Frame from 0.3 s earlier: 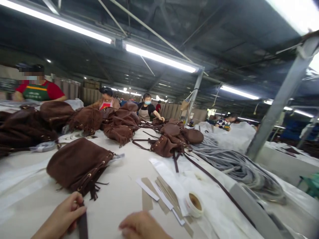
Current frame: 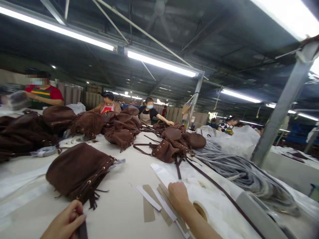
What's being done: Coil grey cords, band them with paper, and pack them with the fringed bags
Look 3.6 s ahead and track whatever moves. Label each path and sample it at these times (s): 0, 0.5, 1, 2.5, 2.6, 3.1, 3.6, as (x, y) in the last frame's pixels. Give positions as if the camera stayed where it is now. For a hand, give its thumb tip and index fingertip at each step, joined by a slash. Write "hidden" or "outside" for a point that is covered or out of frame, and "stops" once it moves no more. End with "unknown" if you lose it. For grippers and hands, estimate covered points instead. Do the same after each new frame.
brown fringed bag with strap: (79, 173) (78, 172) (80, 171) (68, 185) stops
translucent plastic sleeve: hidden (165, 178) (159, 174) outside outside outside outside
left hand: (89, 212)/(80, 215) (87, 214)/(79, 215) (82, 216)/(88, 208) outside outside outside outside
right hand: (168, 189)/(170, 192) (169, 190)/(172, 191) (160, 186)/(159, 191) outside outside outside outside

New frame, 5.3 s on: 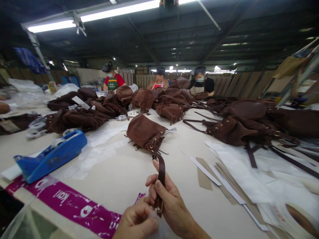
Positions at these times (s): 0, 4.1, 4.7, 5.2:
translucent plastic sleeve: hidden (153, 219) (158, 220) (174, 226)
right hand: (157, 179)/(156, 163) (157, 194)/(157, 191) (161, 196)/(163, 197) (169, 197)/(174, 198)

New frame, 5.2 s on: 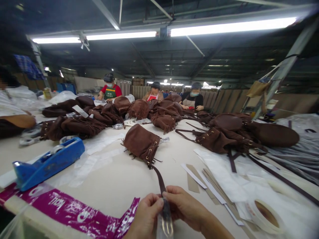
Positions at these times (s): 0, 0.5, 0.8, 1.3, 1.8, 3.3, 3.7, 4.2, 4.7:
translucent plastic sleeve: (165, 222) (177, 225) (176, 222) (178, 220) (178, 222) (157, 217) (158, 209) (156, 197) (155, 184)
left hand: (163, 200)/(158, 207) (166, 180)/(166, 180) (167, 180)/(165, 179) (166, 180)/(164, 178) (164, 180)/(163, 178) unknown
right hand: (161, 196)/(166, 199) (171, 205)/(170, 203) (173, 203)/(171, 207) (171, 195)/(170, 188) (171, 196)/(175, 191) (153, 191)/(154, 186) (155, 174)/(156, 187) (148, 171)/(153, 175) (145, 160)/(149, 162)

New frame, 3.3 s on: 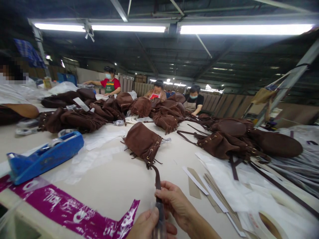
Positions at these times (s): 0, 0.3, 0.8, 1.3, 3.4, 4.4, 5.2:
brown fringed bag with strap: (143, 143) (143, 143) (143, 142) (141, 141) (143, 134) (141, 134) (139, 140)
translucent plastic sleeve: (159, 222) (160, 214) (156, 200) (155, 185) (166, 161) (167, 154) (155, 154)
right hand: (155, 194)/(156, 188) (158, 177)/(158, 189) (149, 172)/(154, 176) (146, 159)/(150, 162) (172, 176)/(164, 174) (168, 158)/(162, 154) unknown

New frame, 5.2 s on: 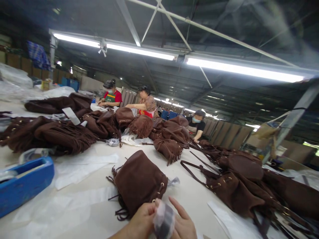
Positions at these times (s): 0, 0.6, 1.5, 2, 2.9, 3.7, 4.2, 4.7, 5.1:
brown fringed bag with strap: (140, 183) (142, 189) (140, 189) (142, 190) (137, 201) (137, 203) stops
translucent plastic sleeve: (164, 220) outside outside outside outside outside outside (177, 236) (178, 235)
left hand: (170, 214)/(164, 225) outside outside outside outside outside outside (180, 238)/(177, 233) outside/(178, 236)

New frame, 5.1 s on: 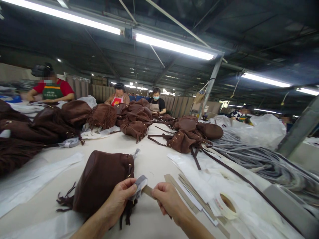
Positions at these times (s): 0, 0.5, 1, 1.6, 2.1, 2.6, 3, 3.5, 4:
translucent plastic sleeve: (140, 185) (144, 188) (146, 192) (146, 192) (148, 197) (147, 205) (149, 210) (149, 210) hidden
brown and white paper strip: (152, 194) (150, 197) (151, 198) (147, 201) (144, 189) (147, 197) (149, 198) (147, 200) (149, 206)
left hand: (141, 186)/(142, 186) (145, 190)/(144, 192) (144, 196)/(145, 197) (144, 193)/(137, 176) (145, 203)/(147, 189) (142, 208)/(144, 206) (145, 208)/(144, 207) (145, 206)/(147, 214) (146, 206)/(149, 215)
right hand: (154, 194)/(156, 199) (146, 188)/(149, 199) (147, 196)/(155, 193) (154, 213)/(153, 194) (155, 199)/(152, 204) (148, 202)/(154, 204) (149, 202)/(149, 196) (151, 203)/(147, 200) (154, 203)/(148, 210)

